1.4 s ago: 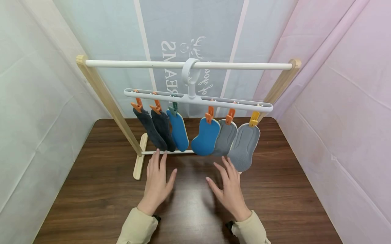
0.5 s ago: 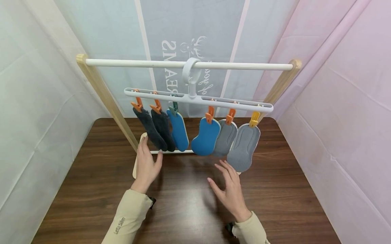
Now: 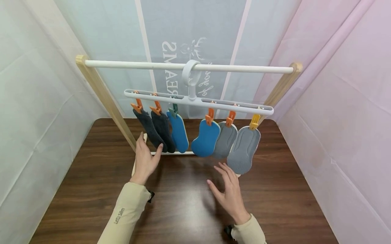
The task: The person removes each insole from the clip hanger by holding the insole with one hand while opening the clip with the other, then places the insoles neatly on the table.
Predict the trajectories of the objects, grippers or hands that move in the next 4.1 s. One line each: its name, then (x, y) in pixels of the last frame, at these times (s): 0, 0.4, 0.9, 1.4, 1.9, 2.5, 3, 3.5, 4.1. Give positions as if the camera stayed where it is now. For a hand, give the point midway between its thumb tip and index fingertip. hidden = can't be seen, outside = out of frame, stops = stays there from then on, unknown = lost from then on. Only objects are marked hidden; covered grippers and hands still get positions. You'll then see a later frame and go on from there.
dark fleece insole: (150, 131) (150, 131) (152, 134) (152, 137) (150, 138) (149, 141) (147, 145) (144, 146) (144, 150)
left hand: (152, 138) (155, 136) (153, 137) (153, 142) (150, 142) (148, 146) (146, 147) (146, 150) (148, 153)
right hand: (215, 176) (215, 176) (216, 177) (215, 177) (209, 176) (188, 167) (162, 145) (148, 133) (139, 126)

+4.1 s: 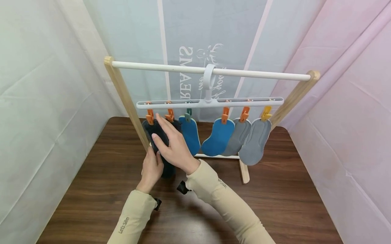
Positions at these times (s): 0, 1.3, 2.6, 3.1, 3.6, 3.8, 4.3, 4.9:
dark fleece insole: (157, 149) (160, 150) (159, 156) (160, 162) (158, 167) (163, 169) (165, 176) (165, 183)
left hand: (160, 152) (160, 156) (157, 157) (157, 169) (156, 174) (160, 175) (163, 180) (162, 187)
right hand: (156, 125) (151, 114) (151, 113) (153, 112) (153, 113) (153, 114) (150, 112) (151, 112)

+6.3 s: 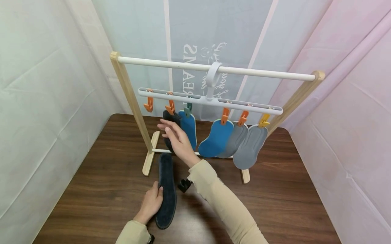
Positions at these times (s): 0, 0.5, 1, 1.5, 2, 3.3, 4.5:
dark fleece insole: (170, 129) (170, 129) (170, 129) (170, 129) (170, 129) (181, 131) (172, 140)
left hand: (163, 188) (163, 188) (164, 189) (167, 182) (169, 158) (170, 134) (169, 145)
right hand: (164, 125) (169, 126) (174, 127) (175, 124) (176, 124) (178, 123) (179, 120)

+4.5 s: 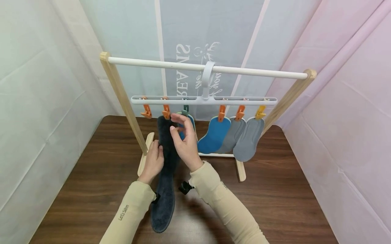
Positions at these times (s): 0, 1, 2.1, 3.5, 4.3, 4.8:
dark fleece insole: (167, 143) (168, 146) (167, 150) (158, 175) (163, 188) (164, 191)
left hand: (164, 146) (163, 149) (162, 153) (152, 172) (157, 183) (157, 188)
right hand: (174, 120) (168, 109) (165, 107) (163, 107) (164, 108) (166, 111)

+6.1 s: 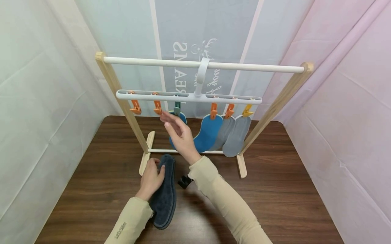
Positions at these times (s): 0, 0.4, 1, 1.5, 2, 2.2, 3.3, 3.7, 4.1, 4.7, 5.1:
blue insole: (179, 129) (179, 129) (179, 129) (181, 131) (181, 133) (180, 134) (179, 135) (180, 136) (181, 137) (181, 142) (181, 147)
left hand: (163, 165) (171, 144) (176, 137) (178, 138) (178, 142) (179, 143) (179, 143) (178, 144) (179, 145) (179, 152) (178, 159)
right hand: (167, 119) (171, 121) (182, 122) (190, 118) (191, 114) (187, 112) (182, 109) stops

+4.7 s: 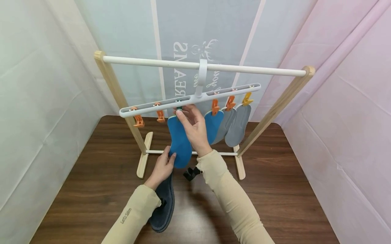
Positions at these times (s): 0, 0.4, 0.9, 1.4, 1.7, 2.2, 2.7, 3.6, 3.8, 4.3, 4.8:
blue insole: (180, 143) (180, 148) (184, 159) (185, 172) (185, 175) (185, 179) (188, 186) (190, 190) stops
left hand: (178, 153) (177, 160) (179, 170) (182, 182) (181, 185) (183, 188) (186, 194) (187, 195) stops

